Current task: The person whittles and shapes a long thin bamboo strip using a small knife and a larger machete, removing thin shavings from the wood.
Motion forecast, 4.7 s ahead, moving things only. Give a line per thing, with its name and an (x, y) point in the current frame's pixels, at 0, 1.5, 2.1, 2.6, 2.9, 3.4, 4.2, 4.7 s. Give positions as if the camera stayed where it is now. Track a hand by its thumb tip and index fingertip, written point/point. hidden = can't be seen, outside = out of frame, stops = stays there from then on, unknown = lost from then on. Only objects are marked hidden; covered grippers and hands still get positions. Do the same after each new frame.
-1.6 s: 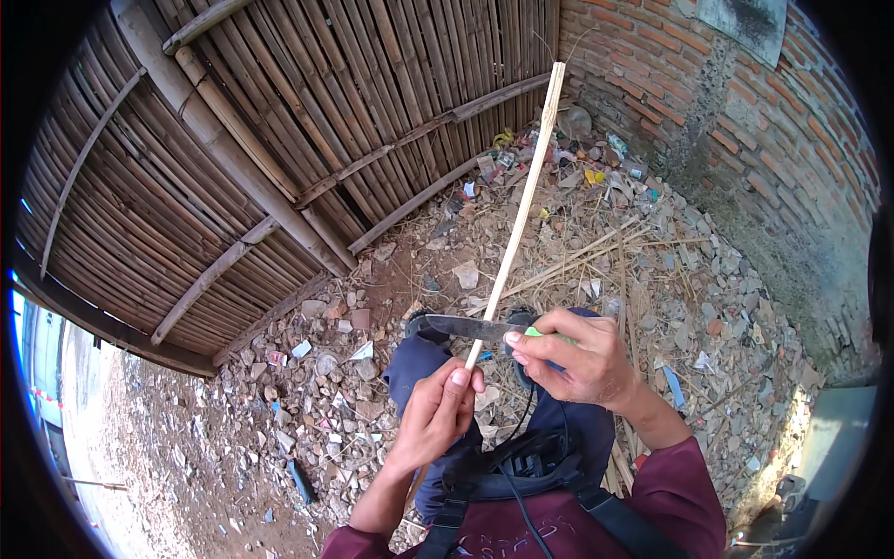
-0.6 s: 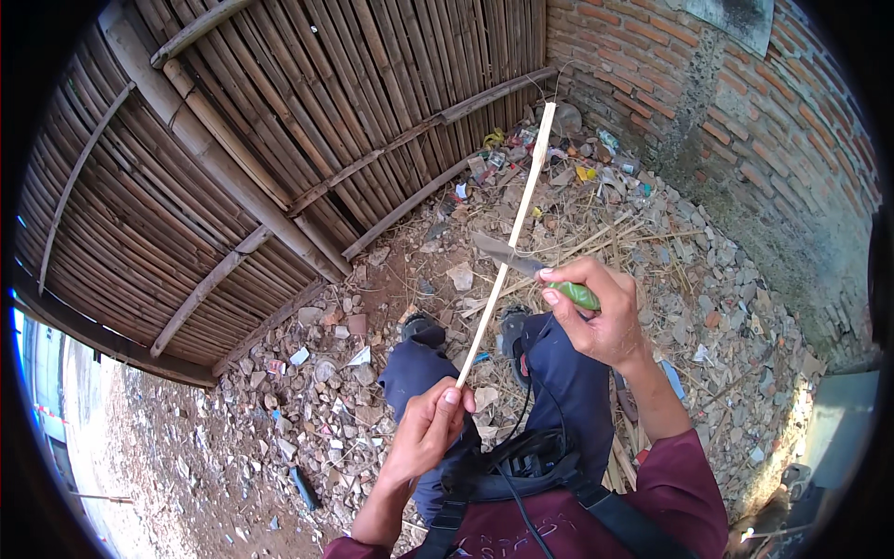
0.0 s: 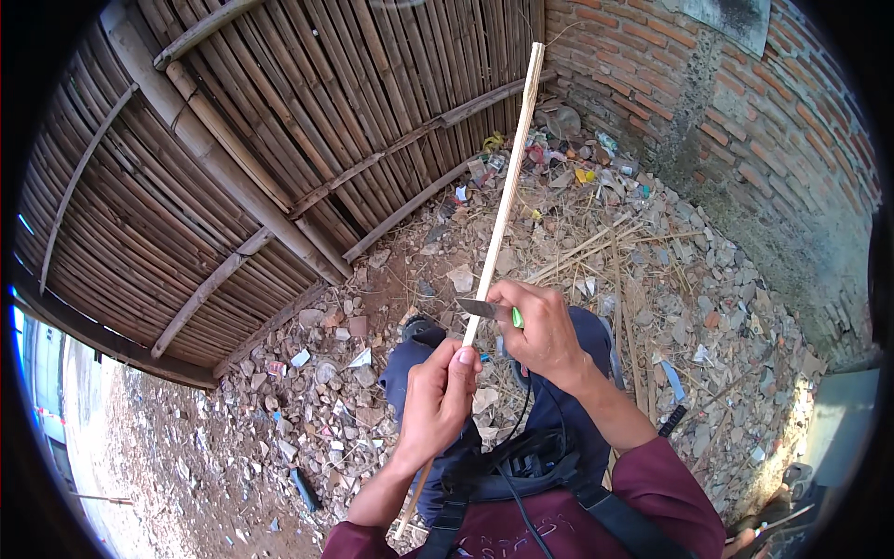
long thin bamboo strip: (489, 268) (536, 325) (486, 305) (490, 307) (486, 301) (488, 302) (507, 304) (491, 300)
small green-handled knife: (496, 312) (614, 147) (557, 228) (552, 247) (551, 258) (509, 269) (548, 226) (538, 238)
left hand: (465, 349)/(476, 369) (476, 424)/(478, 442) (452, 388)/(455, 401) (461, 375)/(465, 367) (464, 365)/(475, 366) (468, 358)/(473, 345) (481, 369)/(486, 360) (469, 361)/(474, 353)
right hand: (502, 309)/(496, 303) (601, 146)/(592, 153) (533, 227)/(501, 228) (524, 249)/(498, 260) (524, 254)/(522, 244) (519, 261)/(512, 250) (551, 209)/(550, 206) (524, 236)/(517, 248)

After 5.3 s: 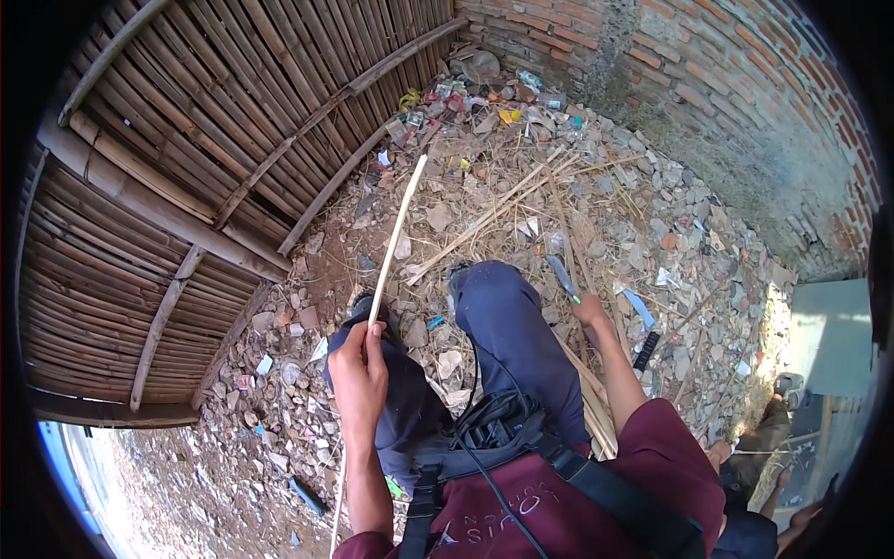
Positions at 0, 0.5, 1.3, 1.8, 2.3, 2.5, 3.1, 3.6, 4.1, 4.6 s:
long thin bamboo strip: (379, 296) (376, 308) (418, 309) (420, 304) (411, 304) (418, 298) (409, 320) (414, 327) (404, 329) (415, 336)
large dark machete: (567, 284) (567, 284) (567, 284) (569, 261) (551, 165) (447, 184) (389, 190) (362, 286) (371, 221) (395, 176)
left hand: (371, 329)/(376, 331) (374, 326)/(384, 331) (402, 332)/(424, 349) (409, 326)/(430, 342) (410, 319)/(417, 328) (417, 312)/(425, 323) (406, 346)/(409, 354) (408, 351)/(410, 361) (397, 352)/(397, 360) (407, 374)/(407, 382)
right hand: (570, 302)/(577, 301) (558, 352)/(562, 350) (579, 342)/(593, 336) (570, 330)/(575, 339) (556, 270)/(565, 274) (521, 263)/(531, 251) (493, 244)/(493, 230) (479, 263)/(474, 248) (483, 255)/(476, 241) (496, 223)/(493, 208)

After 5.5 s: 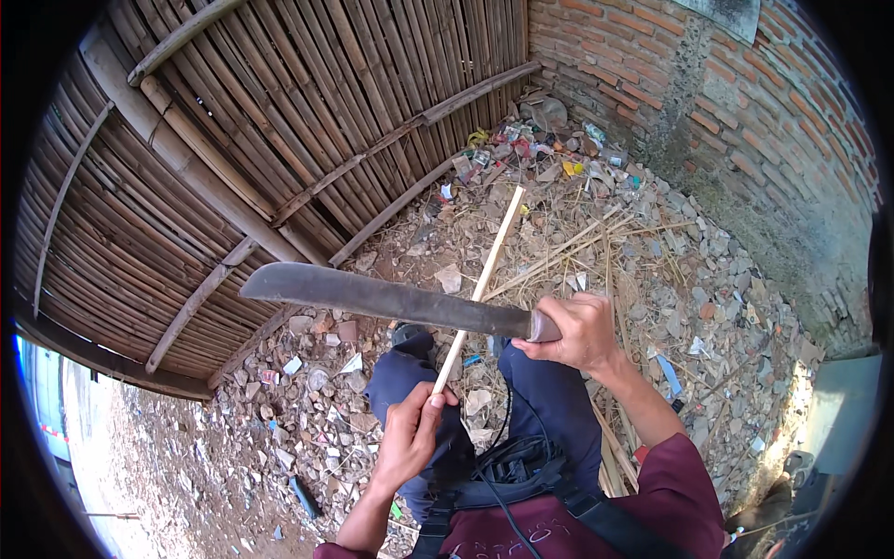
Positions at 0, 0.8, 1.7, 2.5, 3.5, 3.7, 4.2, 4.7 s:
long thin bamboo strip: (451, 358) (444, 370) (448, 388) (441, 377) (434, 390) (442, 398) (428, 396) (397, 353)
large dark machete: (412, 303) (431, 253) (413, 368) (413, 286) (409, 265) (400, 337) (463, 199) (584, 308)
left hand: (439, 393)/(450, 400) (431, 404)/(434, 414) (437, 411)/(438, 415) (433, 406)/(438, 400) (423, 414)/(422, 398) (430, 418)/(429, 402) (418, 415)/(422, 403) (388, 388)/(405, 381)
right hand: (512, 345)/(545, 317) (521, 316)/(550, 300) (506, 368)/(536, 334) (524, 337)/(559, 315) (511, 326)/(546, 303) (504, 347)/(537, 318) (542, 274)/(562, 289) (609, 348)/(619, 357)

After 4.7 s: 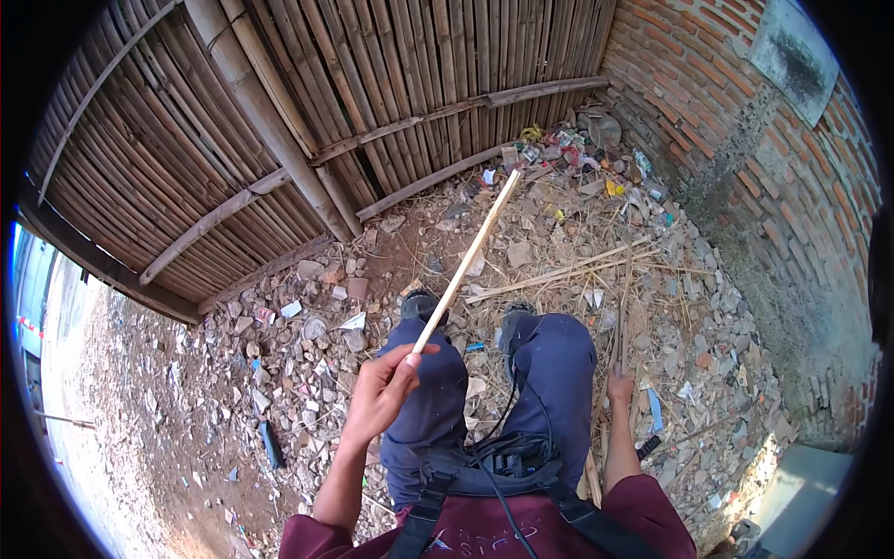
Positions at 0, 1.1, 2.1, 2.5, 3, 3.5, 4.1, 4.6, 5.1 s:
long thin bamboo strip: (433, 321) (452, 297) (533, 278) (499, 250) (487, 238) (493, 240) (496, 243) (494, 250) (506, 265)
small green-handled knife: hidden hidden hidden (628, 248) (531, 224) (538, 236) (509, 228) (504, 238) (541, 202)
large dark machete: (622, 321) (628, 370) (628, 370) (628, 370) hidden hidden hidden hidden hidden
left hand: (416, 355)/(433, 351) (442, 342)/(458, 347) (512, 301)/(531, 310) (496, 235)/(504, 259) (481, 240)/(493, 259) (495, 243)/(506, 254) (500, 247)/(509, 255) (497, 256)/(500, 266) (506, 276)/(506, 285)
right hand: (609, 368)/(615, 380) (575, 413)/(579, 408) (570, 417)/(571, 421) (635, 267)/(614, 270) (532, 229)/(526, 229) (534, 240)/(519, 235) (519, 238)/(512, 234) (518, 236)/(515, 230) (553, 210)/(544, 200)

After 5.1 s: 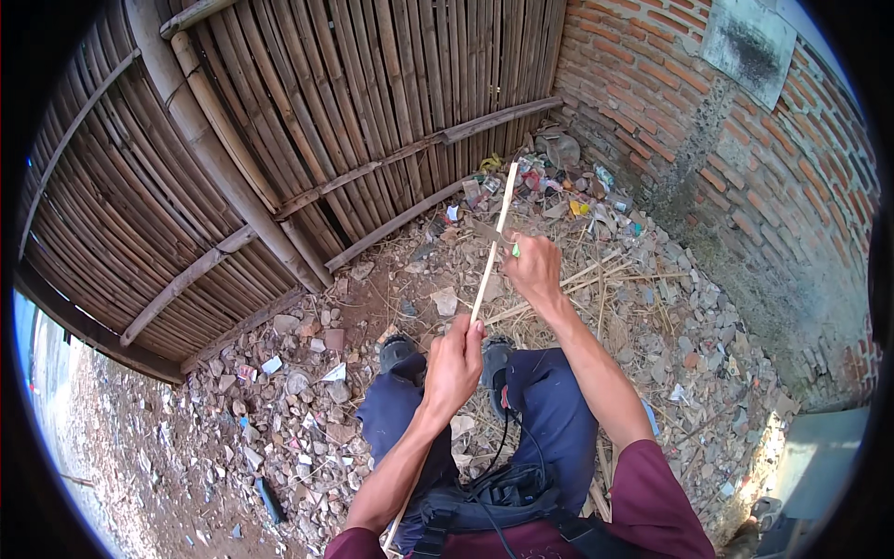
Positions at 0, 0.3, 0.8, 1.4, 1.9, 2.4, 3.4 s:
long thin bamboo strip: (475, 313) (473, 329) (467, 338) (453, 343) (484, 323) (466, 322) (468, 327)
small green-handled knife: (504, 242) (512, 240) (510, 237) (550, 229) (563, 228) (528, 262) (504, 257)
left hand: (475, 324)/(477, 332) (472, 347)/(474, 357) (468, 357)/(470, 367) (446, 359)/(466, 371) (470, 335)/(498, 357) (467, 333)/(476, 346) (468, 343)/(461, 352)
right hand: (517, 248)/(507, 239) (522, 243)/(508, 235) (522, 236)/(512, 234) (530, 239)/(511, 233) (542, 230)/(516, 227) (514, 257)/(500, 257) (522, 255)/(511, 247)

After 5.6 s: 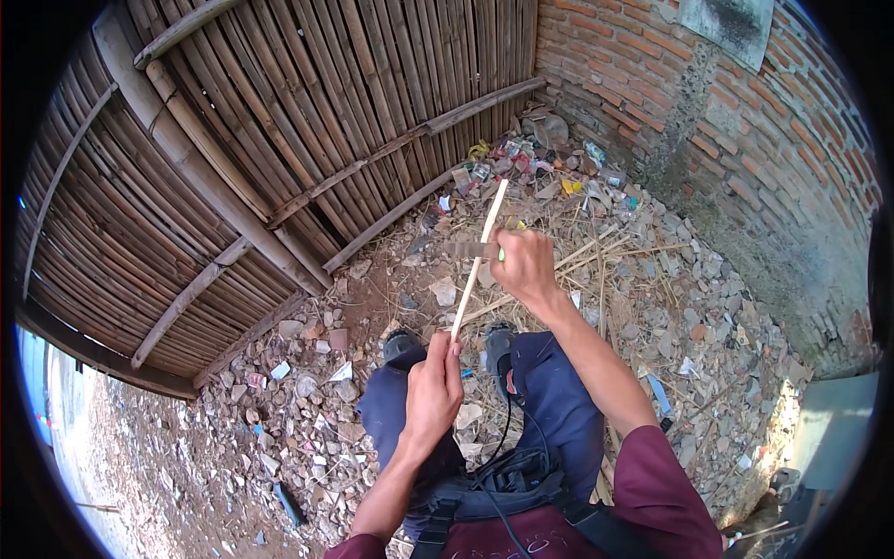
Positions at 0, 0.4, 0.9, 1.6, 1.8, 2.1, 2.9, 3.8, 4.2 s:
long thin bamboo strip: (455, 328) (457, 334) (442, 335) (403, 386) (416, 371) (422, 346) (453, 293) (436, 386) (435, 399)
small green-handled knife: (485, 252) (490, 243) (477, 232) (570, 195) (556, 229) (528, 201) (525, 214) (471, 250) (472, 246)
left hand: (453, 349)/(454, 348) (454, 357)/(455, 356) (441, 355)/(447, 356) (414, 405)/(419, 407) (409, 385)/(419, 393) (416, 361)/(425, 376) (461, 297)/(454, 291) (466, 283)/(480, 288) (465, 286)/(473, 297)
right hand: (498, 243)/(494, 244) (496, 225)/(498, 231) (484, 219)/(486, 225) (571, 198)/(572, 197) (545, 226)/(539, 233) (500, 201)/(480, 210) (495, 218)/(479, 225) (483, 246)/(481, 244) (478, 231)/(479, 236)

